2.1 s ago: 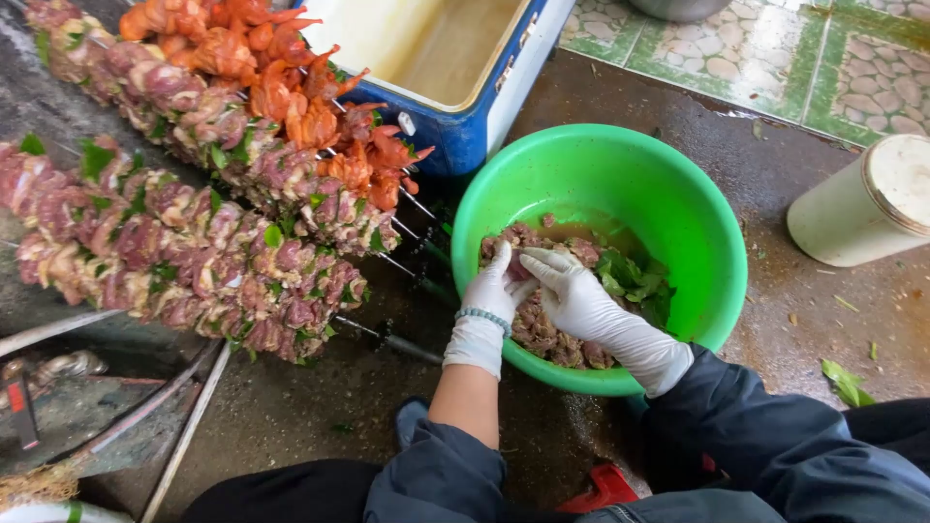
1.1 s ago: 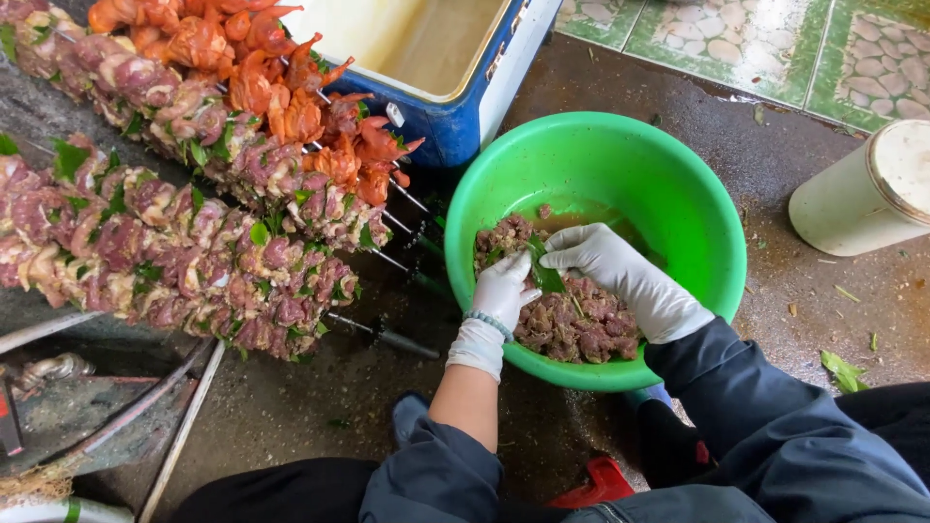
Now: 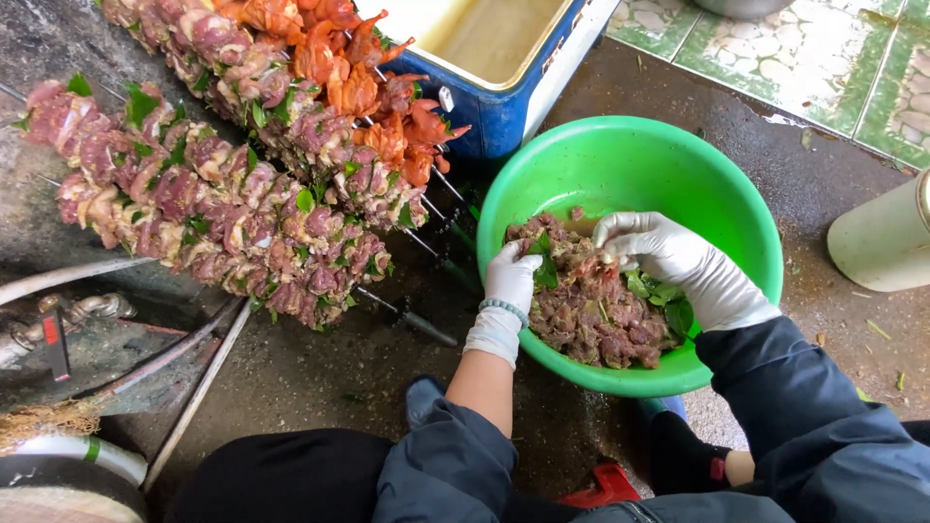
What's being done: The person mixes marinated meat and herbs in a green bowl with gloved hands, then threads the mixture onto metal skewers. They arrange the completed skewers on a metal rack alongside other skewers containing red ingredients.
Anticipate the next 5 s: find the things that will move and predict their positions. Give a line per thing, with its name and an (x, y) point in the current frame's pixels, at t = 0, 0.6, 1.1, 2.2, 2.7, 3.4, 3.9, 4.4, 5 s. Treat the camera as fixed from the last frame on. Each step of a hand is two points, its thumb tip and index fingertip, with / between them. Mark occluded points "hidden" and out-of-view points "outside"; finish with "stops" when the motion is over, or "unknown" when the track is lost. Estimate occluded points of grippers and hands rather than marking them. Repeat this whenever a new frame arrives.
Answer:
marinated meat and leaf bundle: (538, 261) (534, 264) (569, 268) (559, 259) (548, 234) (158, 138) outside outside outside
metal skewer loaded with meat and leaves: (211, 189) (211, 189) (211, 189) (211, 189) (211, 189) (211, 189) (237, 211) (180, 222) (159, 219)
left hand: (539, 256)/(536, 241) (537, 261)/(526, 244) (566, 271)/(557, 251) (556, 240)/(549, 240) (574, 240)/(549, 224) (184, 126)/(160, 111) outside outside outside
right hand: (600, 253)/(596, 243) (572, 312)/(557, 287) (596, 258)/(582, 234) (557, 257)/(554, 244) (565, 240)/(575, 224) (250, 103)/(249, 82) (7, 92)/(14, 105) outside outside

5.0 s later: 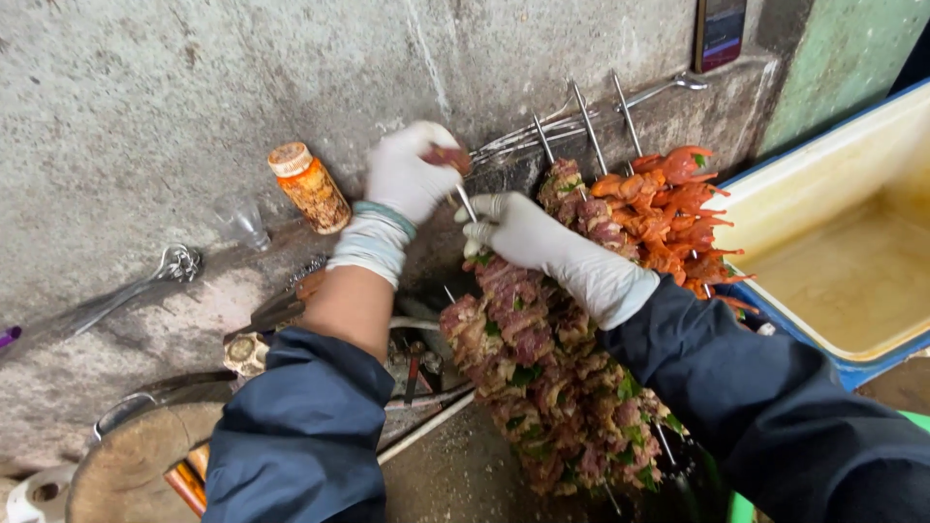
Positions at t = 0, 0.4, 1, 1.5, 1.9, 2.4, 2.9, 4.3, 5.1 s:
marinated meat and leaf bundle: (448, 160) (494, 226) (495, 240) (495, 240) (495, 240) (495, 240) (495, 240) (495, 240) hidden
metal skewer loaded with meat and leaves: (549, 363) (542, 330) (531, 313) stops
left hand: (454, 171)/(454, 144) (494, 233)/(495, 213) (486, 253)/(493, 243) (774, 468)/(775, 422) outside outside outside outside outside/(826, 513)
right hand: (470, 234)/(454, 229) (599, 225)/(581, 222) outside outside outside outside outside outside outside

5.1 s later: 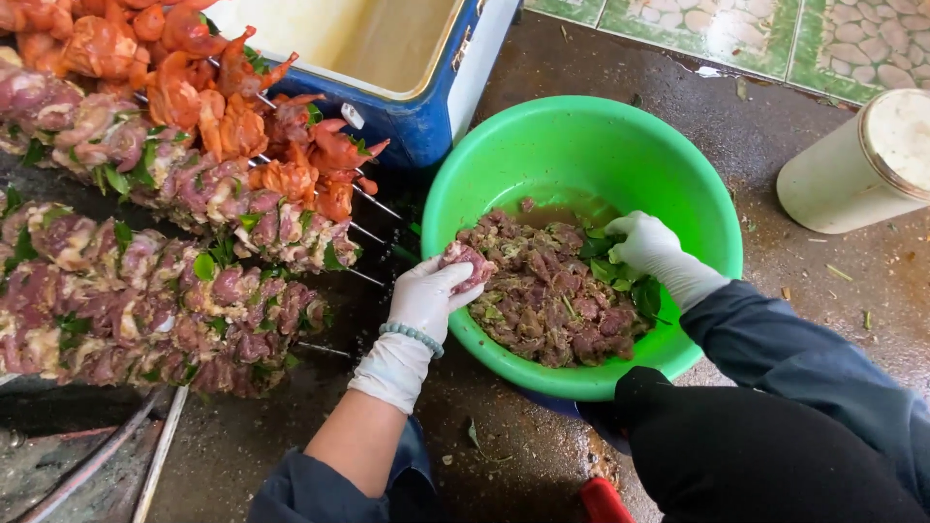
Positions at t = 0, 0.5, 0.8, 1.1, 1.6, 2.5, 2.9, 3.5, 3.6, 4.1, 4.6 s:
marinated meat and leaf bundle: (468, 266) (469, 267) (477, 258) (483, 266) (485, 268) (477, 276) (467, 260) (497, 278) (496, 278) (492, 268) (497, 257)
left hand: (474, 267)/(465, 252) (475, 269)/(466, 257) (497, 261)/(485, 252) (497, 276)/(482, 253) (488, 278)/(479, 263) (485, 274)/(472, 255) (480, 261)/(461, 243) (509, 287)/(512, 268) (506, 285)/(509, 270) (492, 272)/(491, 259) (482, 242)/(483, 238)
right hand: (615, 252)/(606, 234) (576, 226)/(570, 218) (493, 270)/(494, 247) (495, 272)/(498, 251) (503, 251)/(506, 240) (530, 276)/(536, 268) (536, 255)/(521, 243) (511, 228)/(508, 211) (497, 232)/(493, 214) (474, 271)/(471, 262) (507, 256)/(521, 239)

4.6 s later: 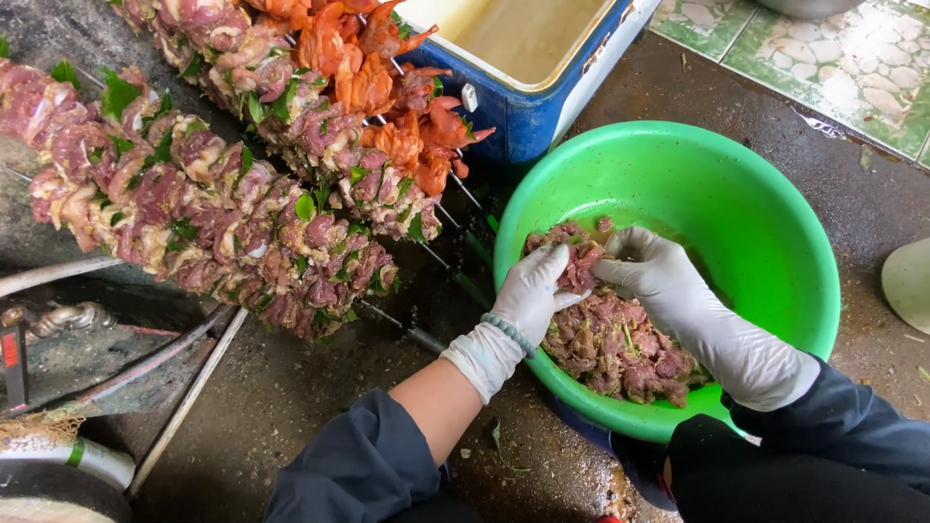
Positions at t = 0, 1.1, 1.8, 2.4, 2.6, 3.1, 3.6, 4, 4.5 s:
marinated meat and leaf bundle: (577, 266) (258, 217) outside outside outside outside outside outside outside
metal skewer loaded with meat and leaves: (206, 189) (206, 189) (224, 229) (190, 253) (185, 254) (190, 222) (187, 200) (167, 190) (184, 210)
left hand: (565, 247)/(563, 244) (251, 212)/(228, 188) outside outside outside outside outside outside outside
right hand: (591, 266)/(608, 254) (373, 171)/(371, 164) outside outside outside outside (140, 82)/(129, 44) (84, 207)/(135, 125) (157, 209)/(157, 167)

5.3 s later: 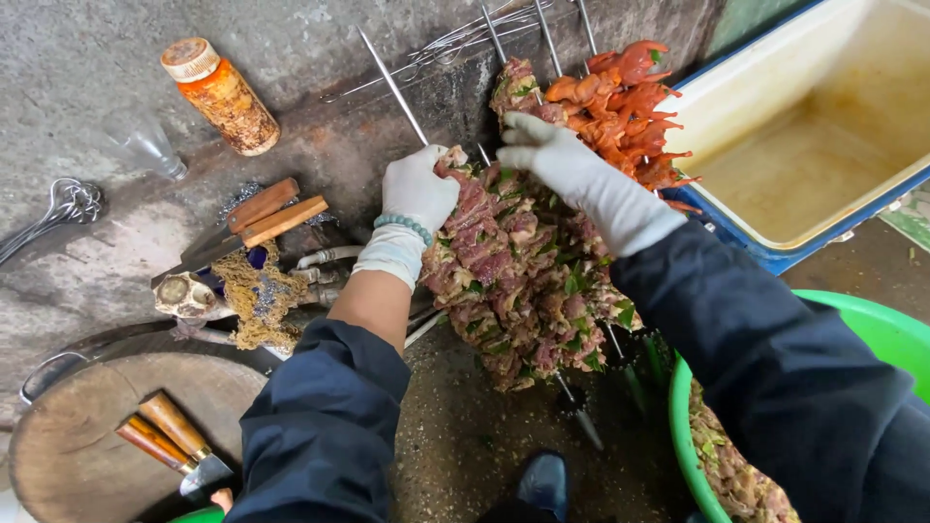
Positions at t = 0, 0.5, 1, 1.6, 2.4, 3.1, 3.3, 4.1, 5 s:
metal skewer loaded with meat and leaves: (501, 269) (507, 263) (494, 257) (494, 243) stops
left hand: (451, 174)/(454, 164) (459, 167)/(464, 156) (437, 164)/(442, 161) (407, 181)/(394, 177) (476, 250)/(452, 242) (475, 283)/(472, 279) (474, 282)/(469, 279) (451, 256)/(444, 250) (423, 218)/(406, 219)
right hand: (492, 156)/(506, 119) (498, 180)/(500, 175) (481, 169)/(480, 168) (496, 164)/(490, 160) (600, 191)/(586, 152) (830, 268)/(827, 248) (846, 252)/(835, 234) (838, 267)/(837, 252) (912, 313)/(895, 300)

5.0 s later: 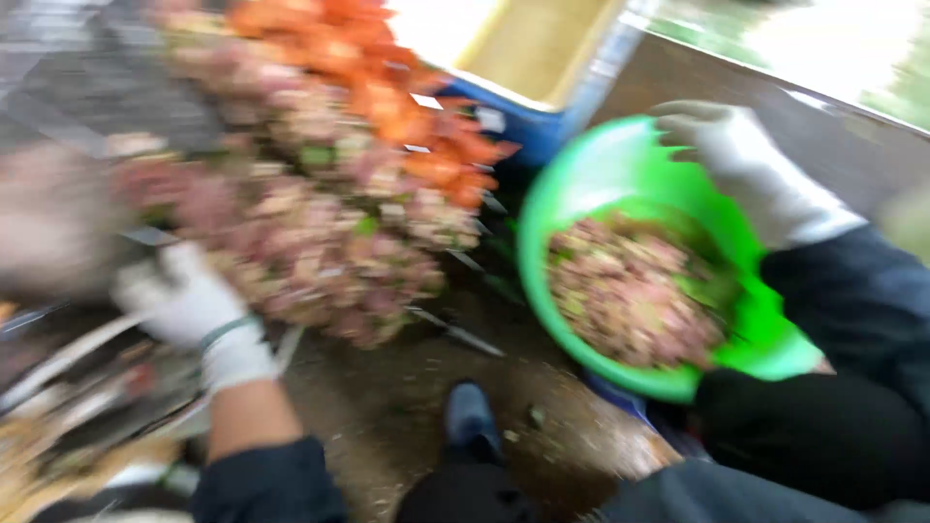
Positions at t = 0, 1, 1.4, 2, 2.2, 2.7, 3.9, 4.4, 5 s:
marinated meat and leaf bundle: hidden (605, 240) (576, 236) (571, 256) (573, 263) (584, 258) (531, 265) (545, 264) (581, 259)
left hand: (171, 249)/(150, 261) (612, 272)/(583, 223) (565, 225)/(572, 231) (579, 256)/(574, 246) (582, 267)/(579, 249) (582, 255)/(579, 249) (540, 264)/(532, 253) (555, 264)/(548, 252) (598, 273)/(594, 257)
right hand: (664, 123)/(652, 115) (625, 252)/(613, 235) (594, 231)/(580, 216) (709, 246)/(713, 239) (696, 258)/(707, 246) (605, 246)/(602, 230) (607, 257)/(607, 254) (634, 281)/(623, 271) (593, 264)/(589, 250)

